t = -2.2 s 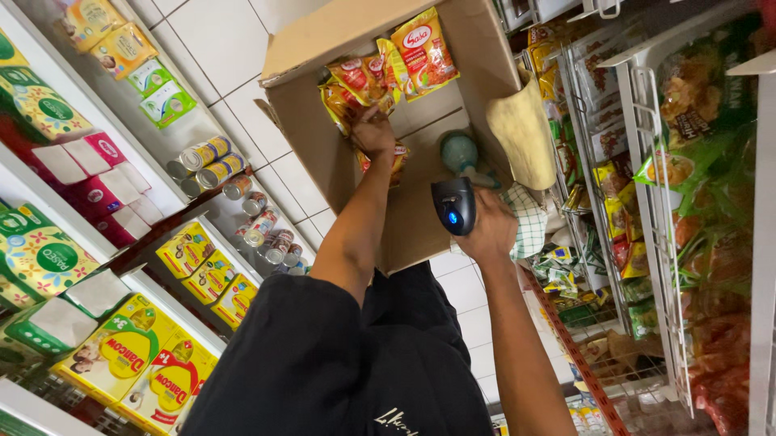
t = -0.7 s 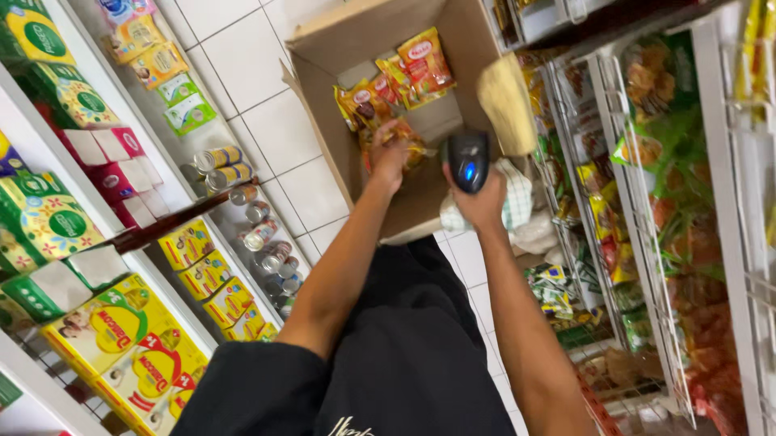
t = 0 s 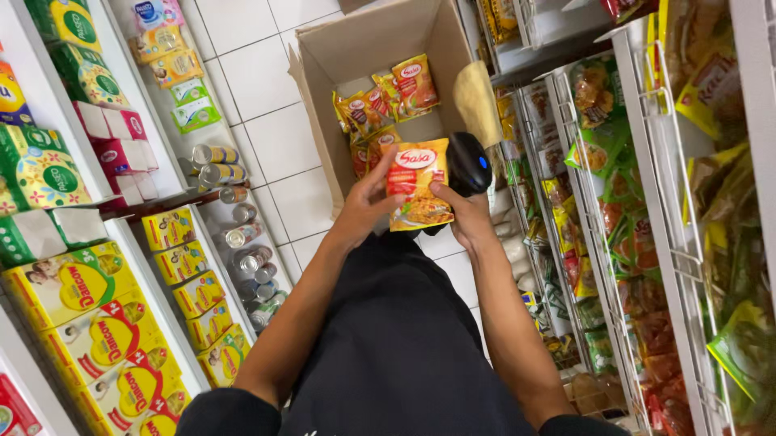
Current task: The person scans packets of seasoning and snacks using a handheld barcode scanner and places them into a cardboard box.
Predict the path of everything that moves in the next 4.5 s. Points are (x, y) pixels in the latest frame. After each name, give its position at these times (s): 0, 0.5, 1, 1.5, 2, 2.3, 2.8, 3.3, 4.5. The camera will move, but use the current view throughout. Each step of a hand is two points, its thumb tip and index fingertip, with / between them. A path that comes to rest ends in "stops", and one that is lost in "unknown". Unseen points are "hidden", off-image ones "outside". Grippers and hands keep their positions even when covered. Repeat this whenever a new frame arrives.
black handheld barcode scanner: (469, 163) (472, 163) (410, 163) (435, 190) (495, 205) (509, 218) (548, 237) (525, 222) (425, 163)
yellow and red Sasa seasoning packet: (418, 184) (363, 131) (371, 146) (364, 152) (419, 182) (453, 171) (492, 183) (511, 128) (508, 54)
left hand: (401, 199)/(396, 152) (355, 136)/(342, 102) (356, 140)/(368, 134) (360, 134)/(377, 135) (403, 165)/(422, 133) (431, 199)/(464, 161) (440, 228)/(502, 169) (474, 165)/(507, 123) (441, 107)/(507, 58)
right hand: (431, 187)/(446, 150) (423, 181)/(441, 169) (367, 170)/(380, 161) (390, 181)/(407, 175) (442, 194)/(467, 193) (456, 211)/(485, 203) (488, 227)/(515, 222) (483, 184)/(515, 194) (376, 153)/(387, 163)

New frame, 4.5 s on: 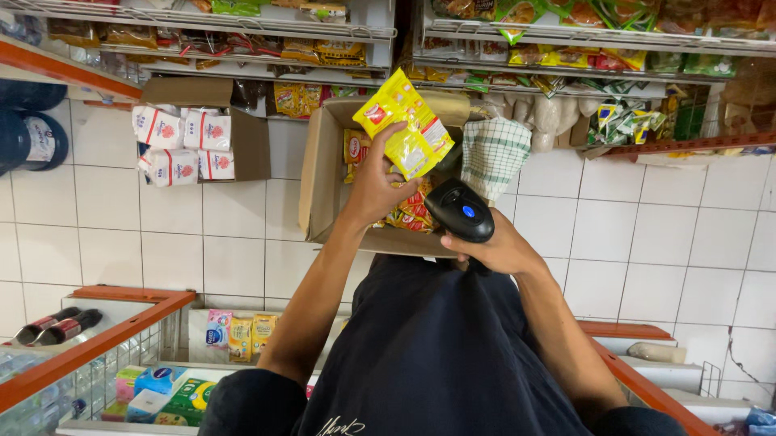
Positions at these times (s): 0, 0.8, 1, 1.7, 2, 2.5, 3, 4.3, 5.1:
black handheld barcode scanner: (460, 210) (543, 155) (509, 155) (507, 148) (518, 151) (509, 149) (542, 139) outside hidden
green and white checked cloth: (495, 155) (496, 162) (483, 168) (494, 147) (496, 155) (482, 161) (529, 127) stops
yellow and red Sasa seasoning packet: (404, 125) (449, 160) (478, 146) (467, 162) (459, 159) (443, 166) (453, 157) outside hidden
left hand: (420, 181)/(405, 125) (446, 167)/(424, 127) (476, 166)/(448, 113) (476, 167)/(463, 138) (450, 156)/(450, 142) (426, 162)/(435, 153) (451, 157)/(446, 141) unknown
right hand: (441, 243)/(449, 236) (510, 174)/(517, 173) (487, 181)/(496, 168) (489, 174)/(497, 155) (503, 179)/(509, 153) (495, 172)/(510, 155) (510, 157)/(522, 150) outside unknown

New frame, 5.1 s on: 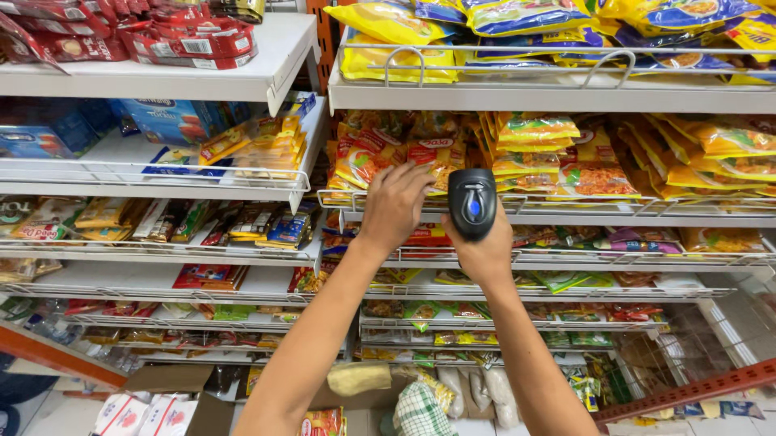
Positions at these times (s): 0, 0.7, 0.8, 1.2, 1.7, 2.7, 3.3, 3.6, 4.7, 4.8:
black handheld barcode scanner: (472, 202) (401, 290) (377, 326) outside outside outside outside outside outside (381, 418)
yellow Sasa Kentucky seasoning packet: hidden hidden hidden hidden hidden outside outside outside (320, 419) (333, 412)
left hand: (426, 188)/(430, 176) (357, 299)/(358, 284) (333, 344)/(335, 332) outside outside outside outside outside (317, 413)/(321, 408) (337, 414)/(337, 406)
right hand: (444, 217)/(465, 198) (372, 302)/(381, 281) (352, 342)/(360, 321) outside outside outside outside outside outside (371, 434)/(367, 427)

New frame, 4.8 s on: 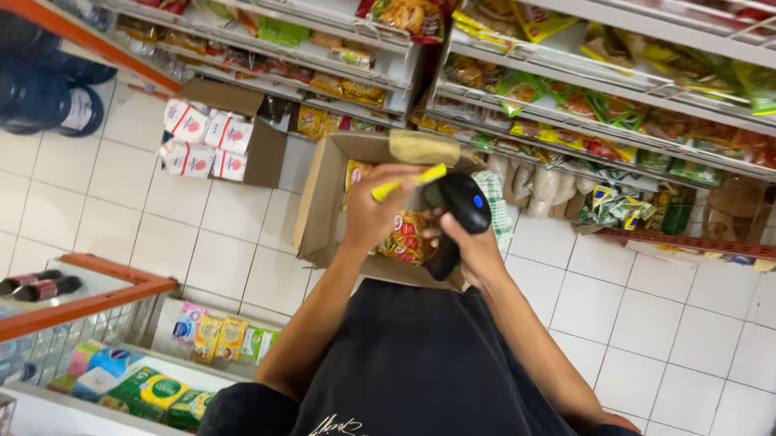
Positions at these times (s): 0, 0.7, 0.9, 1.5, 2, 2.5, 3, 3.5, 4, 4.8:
black handheld barcode scanner: (461, 203) (645, 171) (697, 156) outside outside outside outside (595, 74) (437, 190) (416, 216)
yellow Sasa Kentucky seasoning packet: (409, 183) (540, 175) (575, 147) outside outside outside outside hidden hidden hidden
yellow and red Sasa seasoning packet: (359, 176) (359, 176) (359, 176) (359, 176) (359, 176) (359, 176) (359, 176) (359, 176) (359, 176) (381, 187)
left hand: (412, 186)/(414, 175) (498, 219)/(507, 183) (531, 193)/(546, 158) outside unknown
right hand: (444, 217)/(440, 204) (566, 199)/(594, 178) (594, 182)/(632, 159) outside outside outside outside (546, 71)/(571, 61) (416, 195)/(428, 194) (397, 220)/(401, 222)

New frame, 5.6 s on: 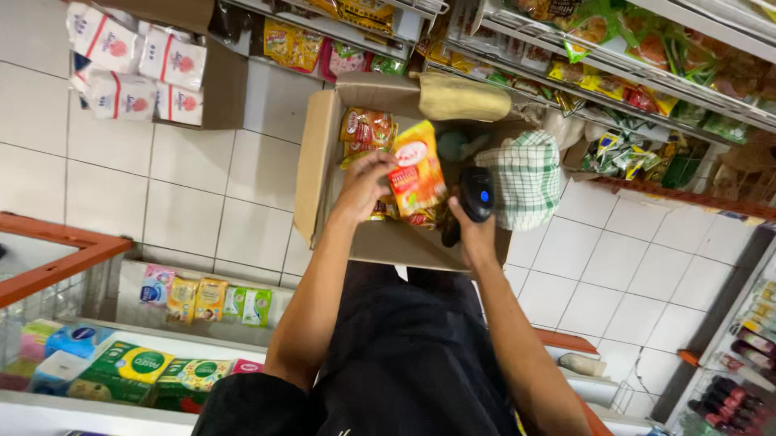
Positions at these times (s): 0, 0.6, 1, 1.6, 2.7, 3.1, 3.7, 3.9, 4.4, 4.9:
black handheld barcode scanner: (477, 193) (479, 200) (512, 203) (482, 227) (455, 266) (456, 263) (456, 265) (453, 265) (498, 231) (556, 213)
yellow and red Sasa seasoning packet: (416, 167) (477, 270) (489, 306) (448, 338) (458, 306) (447, 285) (435, 261) (433, 251) (449, 254) (528, 274)
left hand: (390, 166)/(392, 163) (441, 212)/(445, 186) (436, 220)/(446, 198) (418, 222)/(418, 178) (433, 232)/(430, 190) (424, 227)/(427, 193) (416, 221)/(430, 204) (415, 221)/(432, 204) (423, 253)/(440, 237) (465, 241)/(457, 194)
right hand: (453, 202)/(460, 189) (449, 217)/(457, 198) (466, 217)/(485, 190) (450, 246)/(456, 234) (435, 297)/(433, 280) (438, 293)/(435, 277) (435, 295)/(436, 282) (433, 296)/(437, 288) (455, 252)/(467, 226) (512, 246)/(511, 188)

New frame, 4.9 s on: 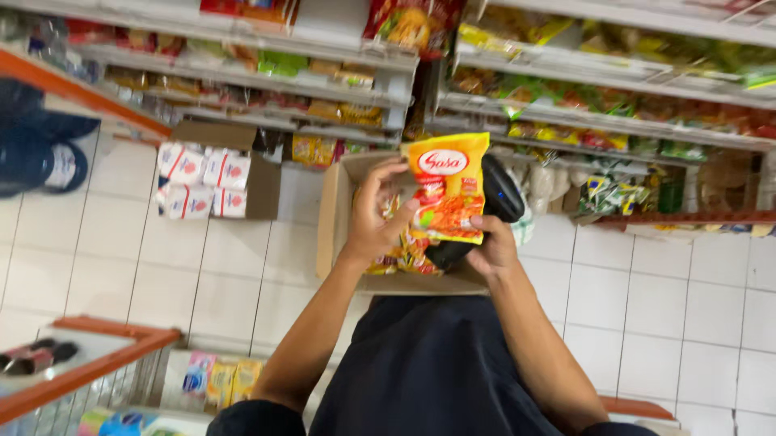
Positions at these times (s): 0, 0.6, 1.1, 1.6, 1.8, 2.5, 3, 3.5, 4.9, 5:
black handheld barcode scanner: (501, 191) (635, 114) outside outside outside outside (483, 133) (430, 203) (467, 192) (463, 188)
yellow and red Sasa seasoning packet: (447, 188) (551, 68) outside outside outside outside hidden hidden hidden hidden
yellow and red Sasa seasoning packet: hidden hidden hidden hidden hidden hidden hidden (379, 224) (424, 194) (435, 201)
left hand: (422, 203)/(408, 168) (535, 86)/(540, 61) outside outside outside outside (419, 140)/(424, 130) (379, 211)/(375, 206) (411, 202)/(413, 198) (414, 204)/(419, 203)
right hand: (473, 221)/(466, 184) (560, 118)/(584, 100) outside outside outside outside (451, 147)/(456, 131) (412, 214)/(421, 215) (452, 197)/(452, 192) (451, 194)/(443, 191)

